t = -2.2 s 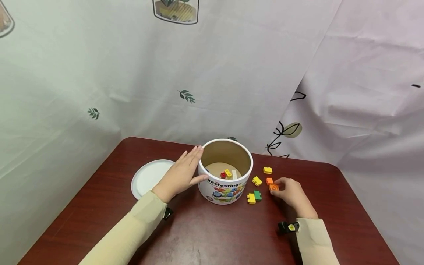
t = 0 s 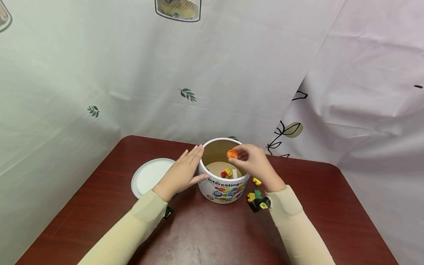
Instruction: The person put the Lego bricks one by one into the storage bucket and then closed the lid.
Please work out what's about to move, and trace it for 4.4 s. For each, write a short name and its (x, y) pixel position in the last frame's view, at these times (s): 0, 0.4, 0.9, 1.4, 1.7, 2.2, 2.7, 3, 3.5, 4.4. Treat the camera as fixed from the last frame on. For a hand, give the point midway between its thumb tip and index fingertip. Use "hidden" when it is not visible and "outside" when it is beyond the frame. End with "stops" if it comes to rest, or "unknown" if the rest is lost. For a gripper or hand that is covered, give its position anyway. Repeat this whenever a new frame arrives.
round orange brick: (232, 155) (225, 157) (221, 177) stops
right hand: (228, 158) (220, 160) (220, 157) (242, 149) (260, 150) (271, 165) (270, 176) (269, 180) (268, 182) (267, 179)

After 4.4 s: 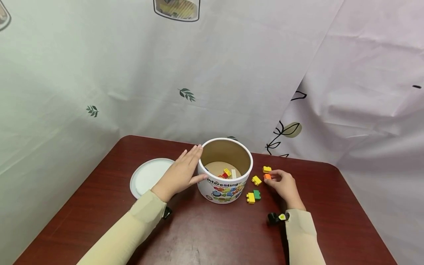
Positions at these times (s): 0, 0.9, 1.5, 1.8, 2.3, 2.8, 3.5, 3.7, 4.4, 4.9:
orange square brick: (267, 177) (262, 165) (251, 156) (239, 153) (226, 152) (221, 171) stops
right hand: (266, 178) (260, 166) (248, 157) (236, 154) (222, 153) (223, 149) (260, 146) (265, 152) (268, 167) (267, 170)

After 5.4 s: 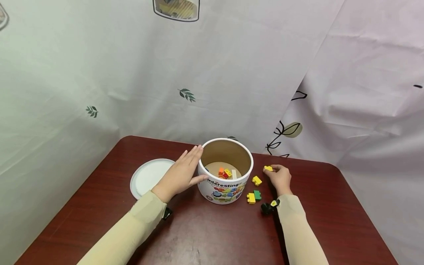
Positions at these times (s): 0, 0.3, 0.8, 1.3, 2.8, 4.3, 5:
yellow brick: (268, 168) (268, 167) (265, 159) (258, 152) (216, 170) hidden hidden
right hand: (267, 170) (267, 167) (263, 159) (255, 153) (220, 153) (256, 174) (255, 183)

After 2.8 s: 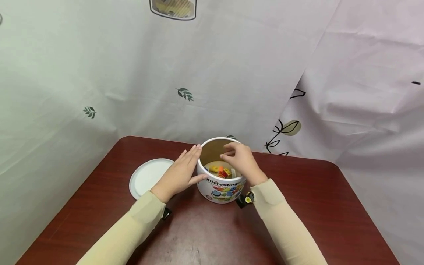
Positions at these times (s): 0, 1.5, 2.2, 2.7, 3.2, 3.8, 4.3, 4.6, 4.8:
yellow brick: (256, 180) (256, 180) (256, 178) (255, 177) (256, 172) (262, 161) (258, 151) (246, 149) (237, 148)
right hand: (219, 153) (256, 173) (255, 182) (255, 181) (255, 174) (261, 162) (258, 153) (245, 151) (236, 151)

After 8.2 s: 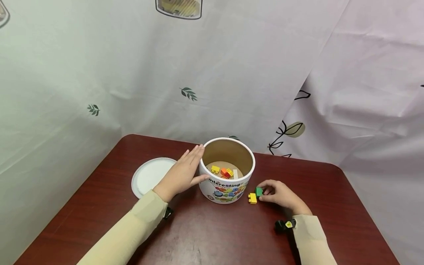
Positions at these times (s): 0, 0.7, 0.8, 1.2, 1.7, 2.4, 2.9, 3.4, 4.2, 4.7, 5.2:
green brick: (259, 191) (261, 182) (261, 181) (259, 176) (253, 163) (233, 149) (227, 153) (228, 164) stops
right hand: (257, 196) (259, 187) (259, 185) (257, 181) (251, 167) (230, 153) (224, 154) (227, 151) (255, 156) (258, 171) (252, 192)

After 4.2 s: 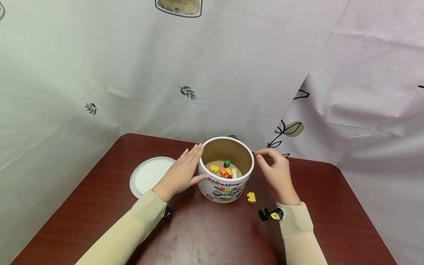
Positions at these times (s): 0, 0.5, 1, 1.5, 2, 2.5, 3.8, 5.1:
yellow brick: (251, 197) (251, 197) (251, 197) (251, 199) (251, 198) (253, 192) (253, 168) (222, 151)
right hand: (254, 156) (257, 171) (251, 191) (249, 201) (249, 201) (251, 195) (251, 171) (218, 152)

